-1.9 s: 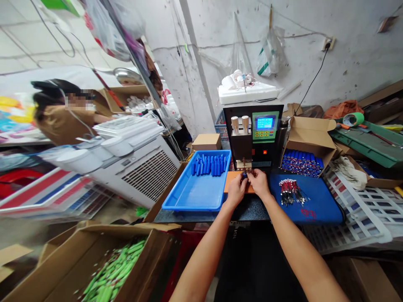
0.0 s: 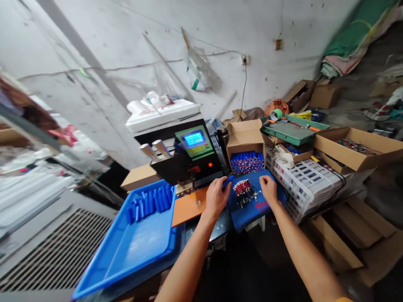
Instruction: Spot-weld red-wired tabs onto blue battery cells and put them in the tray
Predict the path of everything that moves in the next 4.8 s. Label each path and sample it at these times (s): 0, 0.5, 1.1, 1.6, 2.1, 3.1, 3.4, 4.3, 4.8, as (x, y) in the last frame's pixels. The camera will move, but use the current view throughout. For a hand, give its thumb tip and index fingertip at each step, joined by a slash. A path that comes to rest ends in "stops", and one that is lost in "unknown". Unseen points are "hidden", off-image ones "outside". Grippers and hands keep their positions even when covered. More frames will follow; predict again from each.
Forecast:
red-wired tab: hidden hidden hidden hidden (245, 182) (237, 182) (215, 200) (196, 207) (201, 200)
left hand: (230, 183)/(229, 177) (261, 156)/(262, 153) (258, 157)/(259, 153) (228, 215)/(231, 207) (223, 216)/(226, 213) (217, 213)/(220, 207) (213, 205)/(219, 203) (179, 210)/(182, 209) (164, 212)/(165, 205)
right hand: (259, 179)/(258, 180) (264, 178)/(262, 181) (265, 179)/(263, 182) (261, 180)/(260, 182) (247, 180)/(246, 182) (235, 176)/(240, 175) (211, 194)/(216, 194) (193, 208)/(199, 209) (198, 200)/(201, 202)

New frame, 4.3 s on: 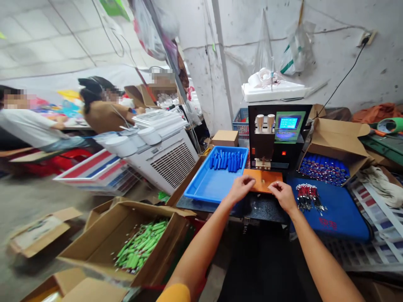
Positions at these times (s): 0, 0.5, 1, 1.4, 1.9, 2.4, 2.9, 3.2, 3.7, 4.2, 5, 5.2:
blue battery cell: hidden hidden (242, 174) (258, 177) (262, 176) (261, 176) (261, 176) (261, 176) (260, 176) (261, 175) (265, 178) (265, 178)
red-wired tab: (269, 187) (272, 182) (273, 183) (272, 183) (272, 179) (265, 172) (264, 172) (264, 172) (264, 172) hidden hidden hidden
left hand: (253, 181)/(254, 181) (235, 174)/(236, 169) (248, 176)/(247, 170) (263, 181)/(262, 180) (267, 181)/(266, 178) (266, 179)/(266, 175) (266, 179)/(266, 174) (266, 179)/(267, 174) (267, 179)/(266, 174) (266, 179)/(266, 175) (260, 186)/(261, 185) (262, 185)/(262, 188)
right hand: (268, 186)/(270, 189) (271, 181)/(270, 184) (272, 182)/(271, 184) (272, 182)/(271, 184) (274, 177)/(273, 179) (267, 172)/(265, 173) (265, 172)/(264, 173) (265, 172)/(264, 173) (265, 172)/(264, 174) (266, 174)/(266, 176) (270, 176)/(271, 180) (270, 177)/(271, 181)

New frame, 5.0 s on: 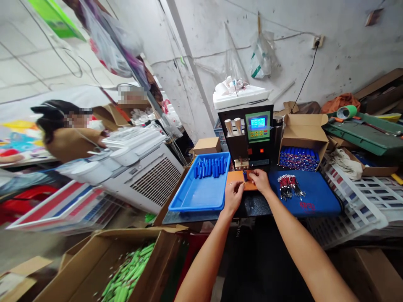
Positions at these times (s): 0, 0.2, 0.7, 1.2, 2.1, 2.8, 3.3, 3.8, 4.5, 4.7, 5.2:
blue battery cell: (246, 176) (245, 176) (245, 176) (246, 180) (242, 174) (242, 174) (242, 174) (243, 175) (271, 175) (298, 167) hidden
left hand: (242, 185)/(243, 183) (244, 184)/(245, 186) (242, 183)/(244, 182) (246, 183)/(248, 176) (245, 177)/(246, 174) (245, 177)/(246, 174) (244, 177)/(246, 174) (246, 178)/(247, 175) (272, 178)/(270, 171) (301, 167)/(300, 162) (321, 160)/(321, 153)
right hand: (250, 173)/(251, 177) (249, 174)/(251, 177) (248, 178)/(249, 181) (252, 173)/(254, 177) (248, 169)/(249, 173) (245, 170)/(246, 173) (245, 171)/(246, 174) (247, 172)/(246, 175) (320, 179)/(315, 184) stops

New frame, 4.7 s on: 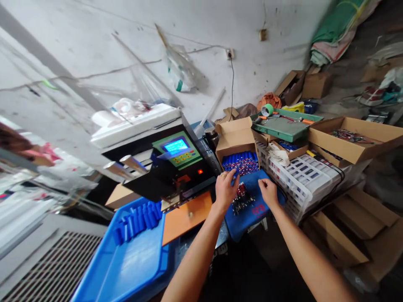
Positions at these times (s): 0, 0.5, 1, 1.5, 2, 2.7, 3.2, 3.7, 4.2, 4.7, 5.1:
red-wired tab: hidden hidden hidden hidden (243, 184) (238, 183) (209, 215) (189, 228) (185, 216) (189, 214) (193, 208)
left hand: (238, 176)/(236, 170) (257, 159)/(256, 151) (256, 159)/(255, 153) (223, 224)/(225, 217) (214, 231)/(217, 228) (211, 232)/(215, 227) (203, 221)/(208, 215) (189, 230)/(192, 236) (150, 223)/(142, 222) (145, 226)/(141, 224) (172, 219)/(172, 215)
right hand: (260, 180)/(258, 185) (260, 179)/(260, 185) (260, 179)/(259, 186) (258, 180)/(258, 185) (242, 183)/(247, 187) (233, 178)/(239, 179) (206, 201)/(213, 201) (184, 230)/(192, 227) (181, 218)/(188, 217) (185, 215)/(190, 216) (186, 209)/(193, 208)

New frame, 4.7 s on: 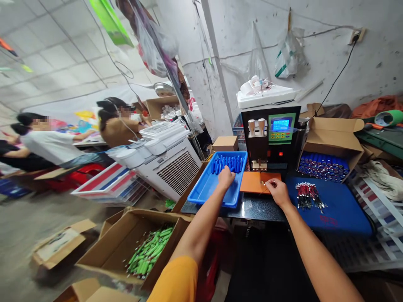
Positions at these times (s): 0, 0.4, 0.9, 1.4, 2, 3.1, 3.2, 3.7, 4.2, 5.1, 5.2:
blue battery cell: hidden (254, 177) (261, 177) (260, 175) (259, 176) (263, 178) (263, 179) (262, 178) stops
red-wired tab: (268, 183) (275, 181) (270, 178) (264, 173) (263, 173) hidden hidden hidden hidden hidden hidden
left hand: (232, 173)/(230, 170) (256, 179)/(255, 176) (264, 181)/(263, 177) (264, 180)/(263, 175) (264, 179)/(263, 174) (258, 182)/(259, 181) (258, 186)/(259, 185) (262, 186)/(262, 190) (262, 189)/(267, 180) (262, 180)/(263, 179) (262, 180)/(263, 179)
right hand: (266, 182)/(267, 185) (272, 178)/(272, 181) (268, 175)/(269, 178) (264, 172)/(264, 175) (262, 172)/(263, 175) (267, 177)/(271, 184) (267, 177)/(271, 184) (263, 184)/(264, 185) (269, 179)/(270, 183) (267, 172)/(268, 177) (265, 172)/(266, 176)

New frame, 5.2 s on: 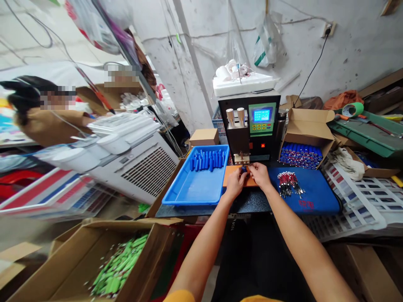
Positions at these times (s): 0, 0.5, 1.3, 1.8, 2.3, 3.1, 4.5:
blue battery cell: (243, 169) (242, 170) (242, 170) (244, 171) (289, 169) hidden hidden
left hand: (245, 173)/(246, 172) (245, 173)/(245, 172) (244, 173)/(245, 172) (246, 175)/(246, 174) (291, 171)/(290, 164) (321, 158)/(325, 149) (260, 201)/(263, 199)
right hand: (248, 165)/(249, 169) (245, 166)/(246, 168) (245, 165)/(245, 168) (264, 166)/(263, 172) (314, 178)/(310, 184) (314, 177)/(310, 184) (291, 177)/(291, 179)

